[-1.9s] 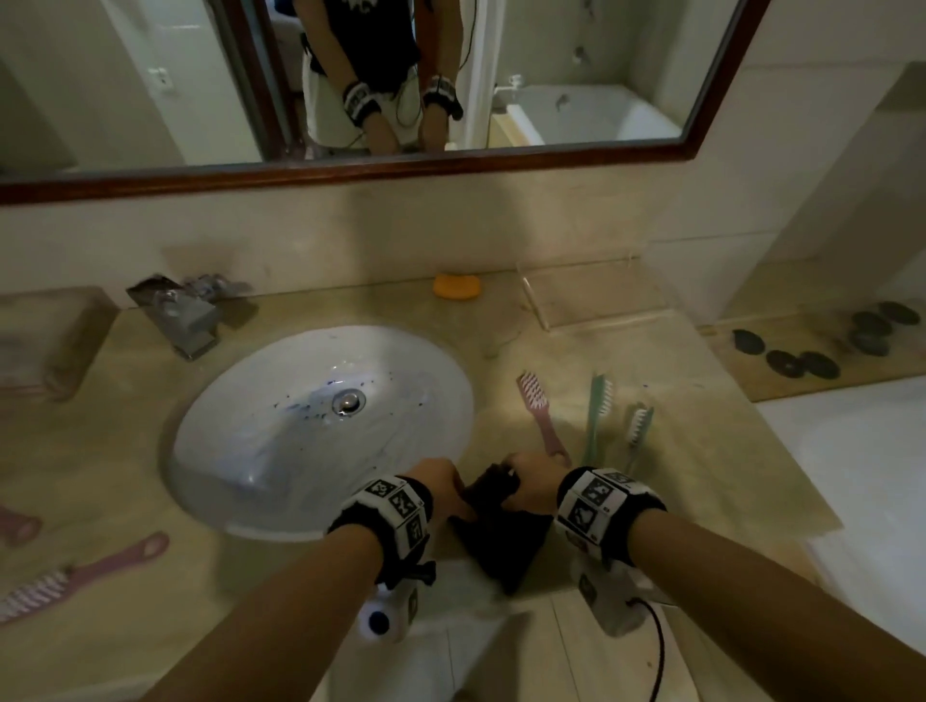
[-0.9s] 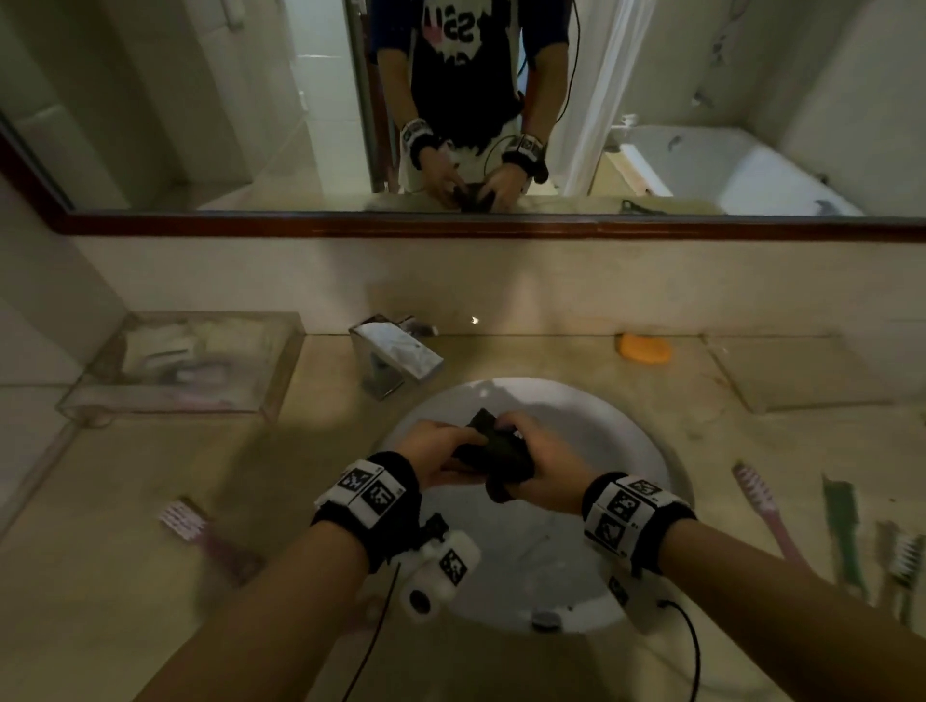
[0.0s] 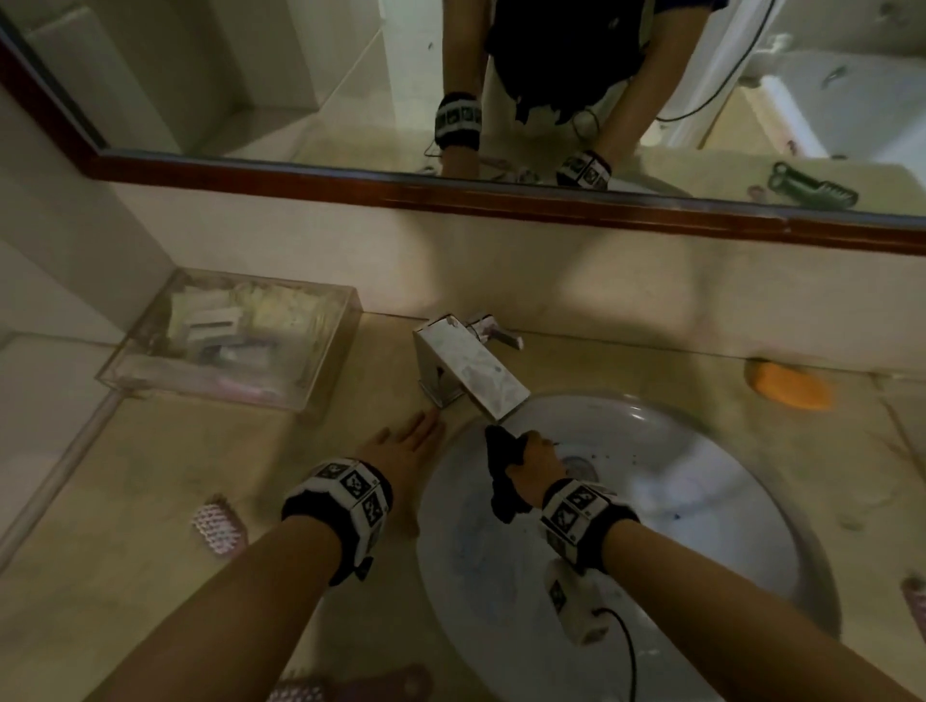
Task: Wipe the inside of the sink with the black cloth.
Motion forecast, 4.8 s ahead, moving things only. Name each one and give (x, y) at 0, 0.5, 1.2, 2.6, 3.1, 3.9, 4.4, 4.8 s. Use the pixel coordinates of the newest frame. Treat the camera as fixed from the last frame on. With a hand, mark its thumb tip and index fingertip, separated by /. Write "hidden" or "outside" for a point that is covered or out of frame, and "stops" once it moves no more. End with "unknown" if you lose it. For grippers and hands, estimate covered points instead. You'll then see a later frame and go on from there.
black cloth: (505, 470) (451, 487) (447, 513) (454, 525) (512, 471) (475, 500) (460, 622) (464, 530)
left hand: (421, 533)/(440, 421) (418, 506)/(443, 415) (412, 501)/(441, 411) (406, 522)/(441, 412) (411, 520)/(444, 409) (414, 507)/(443, 410) (404, 532)/(444, 411) (418, 499)/(444, 411)
right hand: (508, 461)/(522, 448) (441, 494)/(450, 477) (450, 506)/(450, 505) (455, 507)/(457, 505) (509, 463)/(519, 457) (478, 494)/(475, 474) (465, 610)/(446, 602) (468, 509)/(471, 483)

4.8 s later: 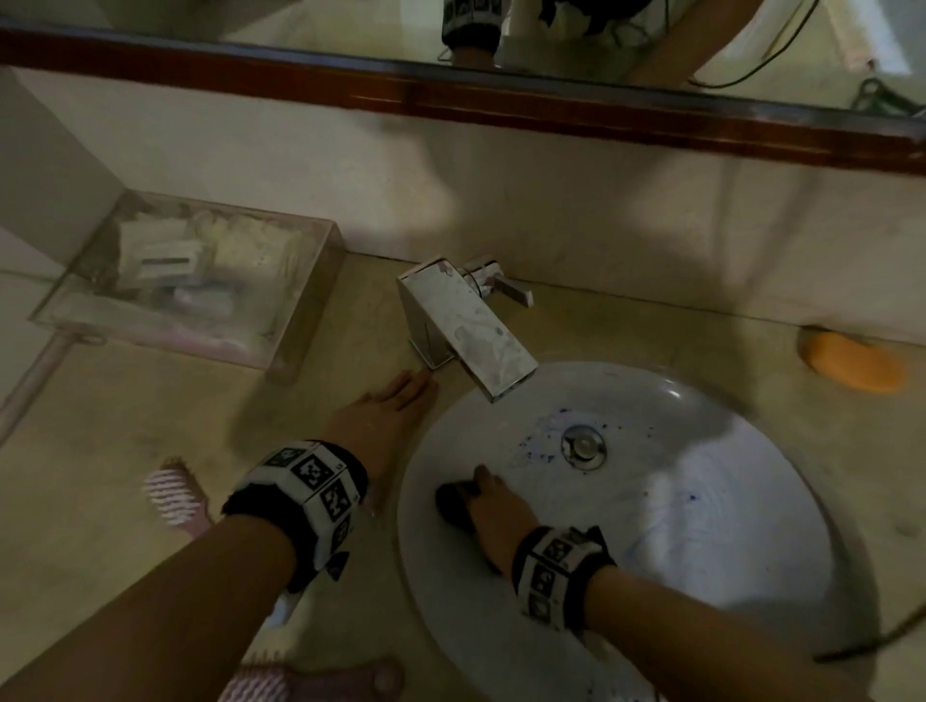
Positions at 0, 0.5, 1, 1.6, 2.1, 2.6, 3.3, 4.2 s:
black cloth: (456, 504) (425, 561) (489, 454) (462, 463) (526, 511) (505, 596) outside (569, 617)
left hand: (402, 474)/(437, 375) (387, 510)/(433, 373) (387, 505)/(435, 376) (381, 508)/(435, 376) (512, 511)/(504, 476) (485, 594)/(492, 555) outside/(670, 684) (574, 631)/(553, 604)
right hand: (461, 483)/(466, 452) (426, 542)/(427, 532) (495, 437)/(493, 438) (467, 462)/(477, 442) (529, 512)/(527, 468) outside/(689, 592) outside/(791, 634) outside/(786, 609)

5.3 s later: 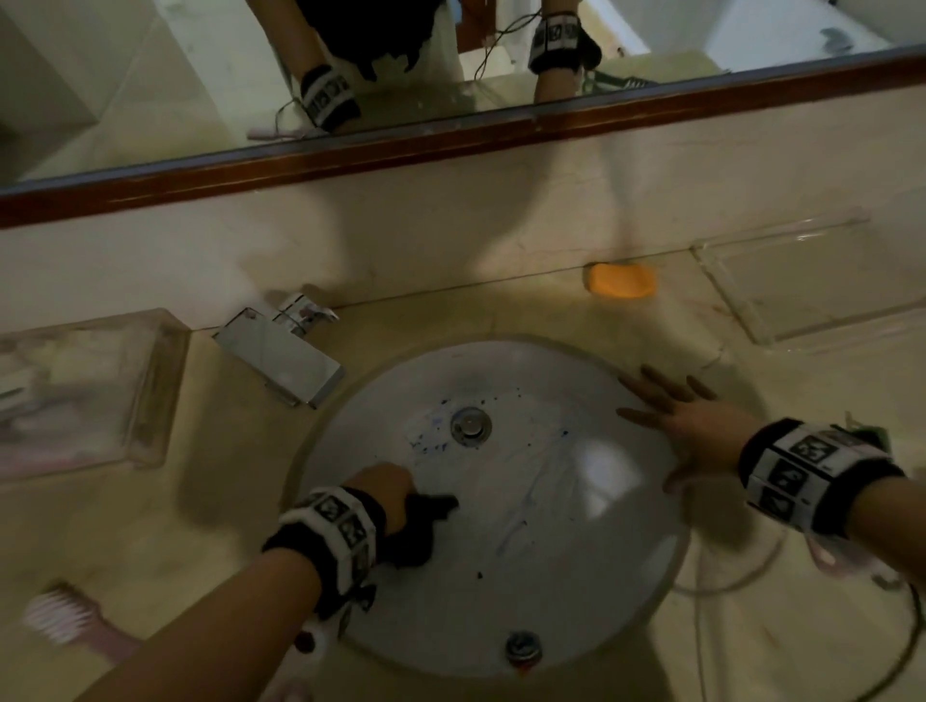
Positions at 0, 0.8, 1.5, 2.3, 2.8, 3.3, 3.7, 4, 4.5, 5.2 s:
black cloth: (417, 527) (467, 524) (375, 466) (395, 417) (407, 434) (420, 456) (412, 471) (406, 488) (415, 481) (408, 427)
left hand: (420, 513)/(400, 527) (461, 533)/(461, 517) (410, 491)/(392, 474) (413, 434)/(404, 416) (446, 469)/(423, 437) (418, 476)/(397, 412) (416, 446)/(413, 441) (409, 458)/(405, 447) (432, 505)/(402, 461) (419, 478)/(404, 432)
right hand: (661, 493)/(612, 405) (647, 435)/(612, 359) (627, 394)/(603, 322) (620, 408)/(600, 325) stops

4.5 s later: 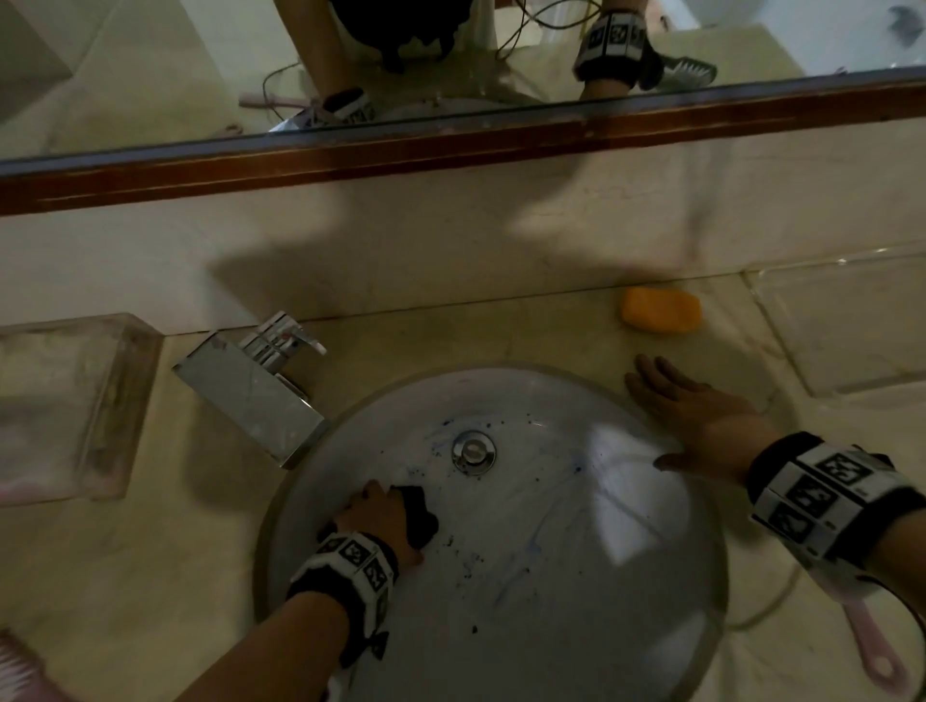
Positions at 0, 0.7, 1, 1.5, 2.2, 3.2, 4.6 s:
black cloth: (409, 515) (404, 454) (414, 492) (424, 454) (444, 481) (441, 420) (502, 420)
left hand: (426, 546)/(396, 490) (413, 513)/(400, 458) (434, 506)/(416, 460) (424, 480)/(418, 460) (430, 480)/(424, 476) (440, 421)/(437, 430) (495, 398)/(465, 398)

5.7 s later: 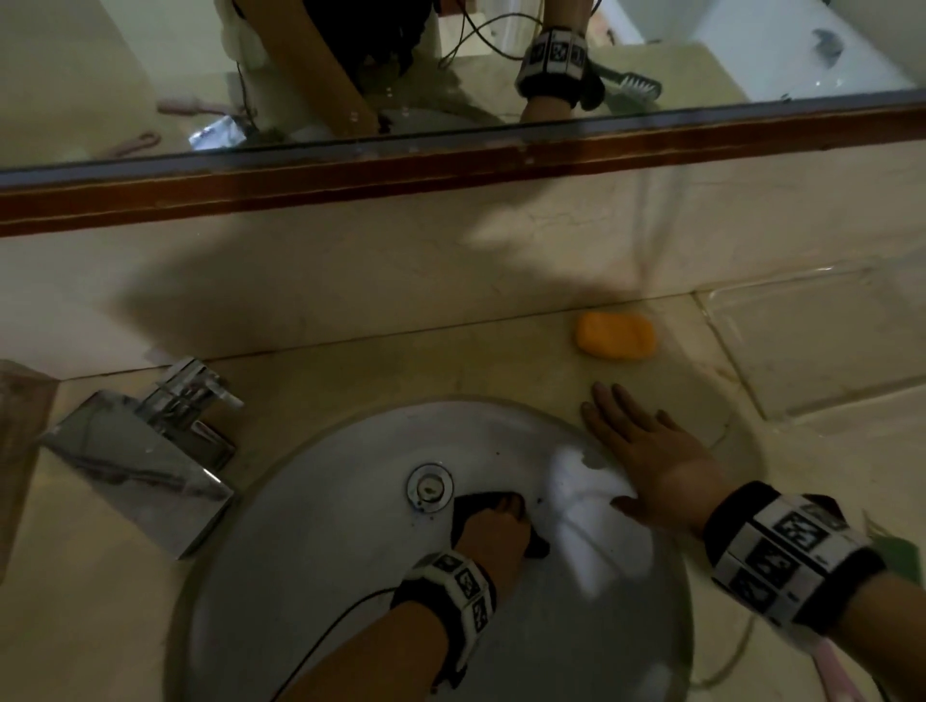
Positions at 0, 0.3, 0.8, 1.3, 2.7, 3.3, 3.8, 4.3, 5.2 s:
black cloth: (495, 518) (486, 544) (435, 543) (570, 457) (530, 624) outside (503, 594) (495, 672) (409, 604)
left hand: (509, 538)/(518, 506) (495, 530)/(497, 538) (423, 536)/(419, 501) (232, 584)/(215, 487) (199, 616)/(218, 495) (218, 610)/(217, 496) (200, 619)/(220, 494) (205, 619)/(222, 493) outside/(235, 534)
right hand: (609, 501)/(583, 400) (563, 503)/(540, 414) (448, 548)/(445, 520) (504, 474)/(496, 446) (506, 611)/(521, 588) (580, 663)/(580, 652) (500, 590)/(514, 587) (485, 647)/(487, 629) (407, 586)/(419, 568)

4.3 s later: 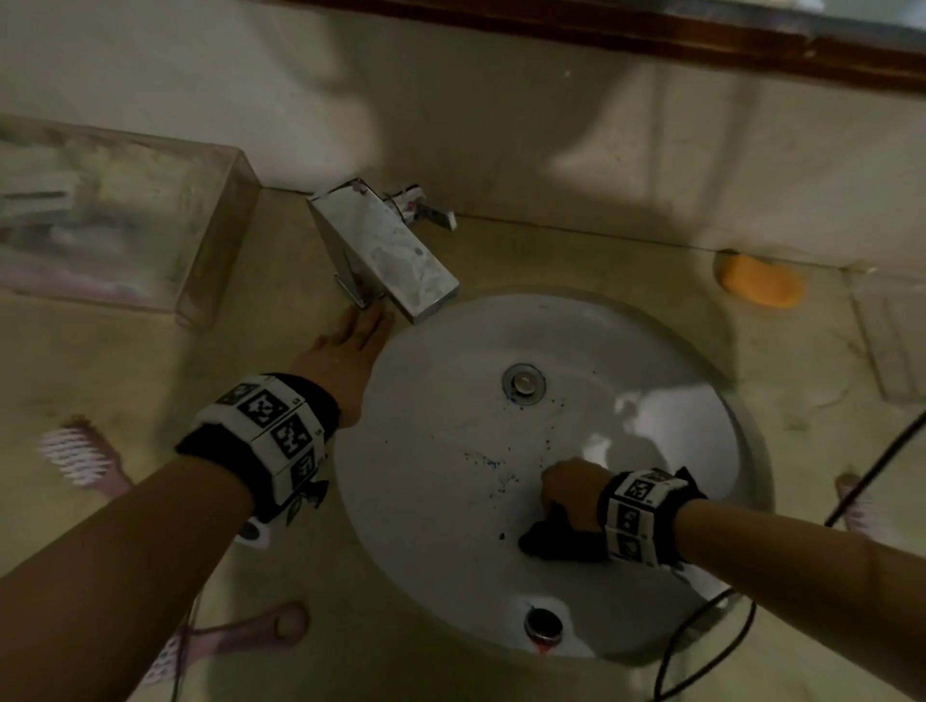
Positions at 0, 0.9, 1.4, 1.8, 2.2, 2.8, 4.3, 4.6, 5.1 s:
black cloth: (558, 538) (496, 465) (467, 477) (398, 518) (443, 400) (414, 417) (536, 401) (527, 489) (501, 396)
left hand: (357, 407)/(384, 316) (337, 480)/(392, 350) (326, 477)/(392, 350) (328, 474)/(389, 346) (370, 435)/(390, 342) (372, 435)/(383, 334) (345, 470)/(380, 343) (328, 483)/(378, 337) (337, 469)/(384, 340)
right hand: (556, 516)/(554, 507) (501, 449)/(508, 441) (474, 458)/(476, 448) (408, 497)/(404, 481) (458, 393)/(464, 384) (432, 404)/(437, 402) (533, 383)/(532, 365) (525, 461)/(526, 464) (505, 386)/(512, 379)

